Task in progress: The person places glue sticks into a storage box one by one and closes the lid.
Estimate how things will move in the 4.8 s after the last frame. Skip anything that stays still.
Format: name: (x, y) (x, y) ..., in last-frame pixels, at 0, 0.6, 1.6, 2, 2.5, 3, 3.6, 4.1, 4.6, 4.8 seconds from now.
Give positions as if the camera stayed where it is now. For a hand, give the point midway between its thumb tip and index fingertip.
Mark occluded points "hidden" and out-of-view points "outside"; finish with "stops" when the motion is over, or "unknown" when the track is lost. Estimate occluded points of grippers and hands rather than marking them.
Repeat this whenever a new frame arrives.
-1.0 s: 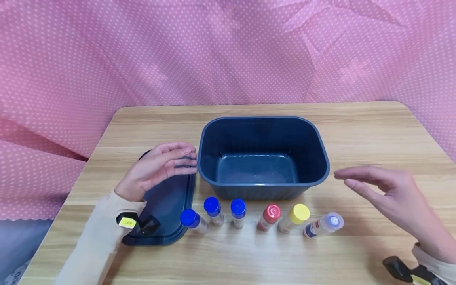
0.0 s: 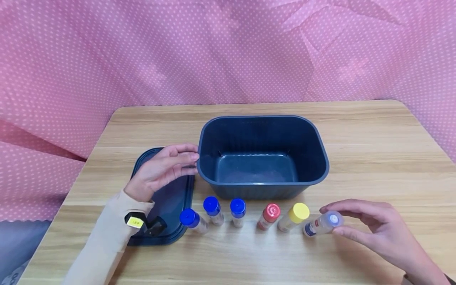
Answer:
clear-capped glue stick with blue label: (323, 224) (341, 200) (362, 164) (368, 152) (363, 141) (337, 142) (316, 142) (307, 143) (298, 144) (294, 145)
right hand: (329, 218) (349, 195) (376, 149) (382, 134) (381, 120) (351, 122) (324, 127) (311, 131) (299, 134) (296, 136)

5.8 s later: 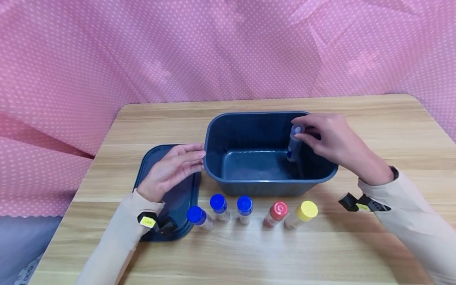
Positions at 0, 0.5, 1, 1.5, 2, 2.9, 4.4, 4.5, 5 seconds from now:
yellow-capped glue stick: (302, 215) (302, 215) (302, 215) (302, 215) (302, 215) (302, 215) (309, 210) (309, 208) (313, 202)
right hand: (291, 132) (289, 133) (300, 134) (323, 164) (326, 196) (305, 213) (314, 205) (315, 204) (320, 195)

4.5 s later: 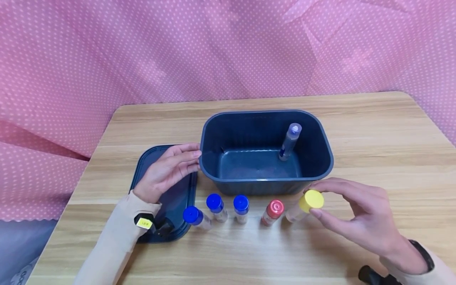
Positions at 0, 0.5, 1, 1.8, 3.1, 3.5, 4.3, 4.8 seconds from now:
yellow-capped glue stick: (305, 206) (308, 199) (311, 190) (322, 174) (331, 155) (327, 147) (306, 151) (300, 155)
right hand: (310, 201) (315, 192) (321, 180) (338, 158) (354, 136) (345, 128) (313, 137) (303, 146)

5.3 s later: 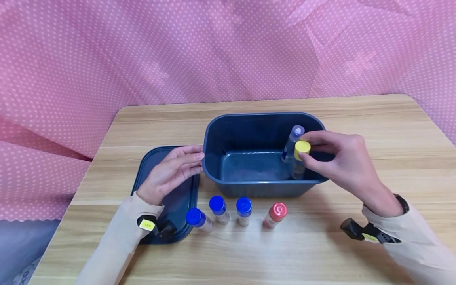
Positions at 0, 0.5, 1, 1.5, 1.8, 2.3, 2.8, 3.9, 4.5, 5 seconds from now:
right hand: (297, 150) (292, 156) (292, 155) (295, 154) (304, 154) (311, 176) (302, 197) (270, 214) stops

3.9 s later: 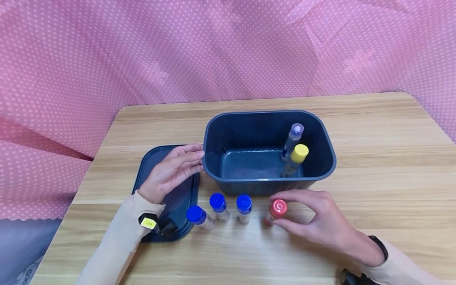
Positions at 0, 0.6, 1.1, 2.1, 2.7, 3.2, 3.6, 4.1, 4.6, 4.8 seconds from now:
red-capped glue stick: (276, 211) (276, 211) (276, 212) (278, 213) (276, 214) (276, 214) (279, 214) (287, 210) (297, 190) (301, 180)
right hand: (269, 211) (269, 211) (272, 209) (271, 208) (268, 211) (269, 210) (274, 206) (285, 193) (296, 169) (303, 157)

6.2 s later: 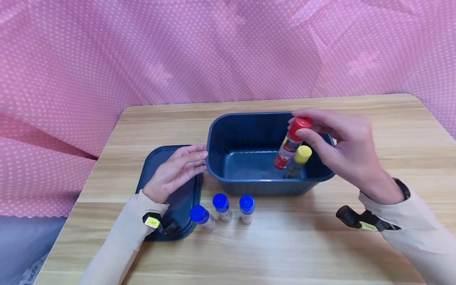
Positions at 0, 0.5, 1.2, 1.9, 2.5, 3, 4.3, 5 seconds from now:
red-capped glue stick: (292, 143) (285, 145) (282, 151) (283, 155) stops
left hand: (206, 150) (206, 150) (206, 150) (206, 150) (206, 151) (206, 152) (199, 157) (193, 213)
right hand: (290, 125) (286, 133) (279, 143) (277, 148) (278, 146) (311, 132) (328, 145) unknown

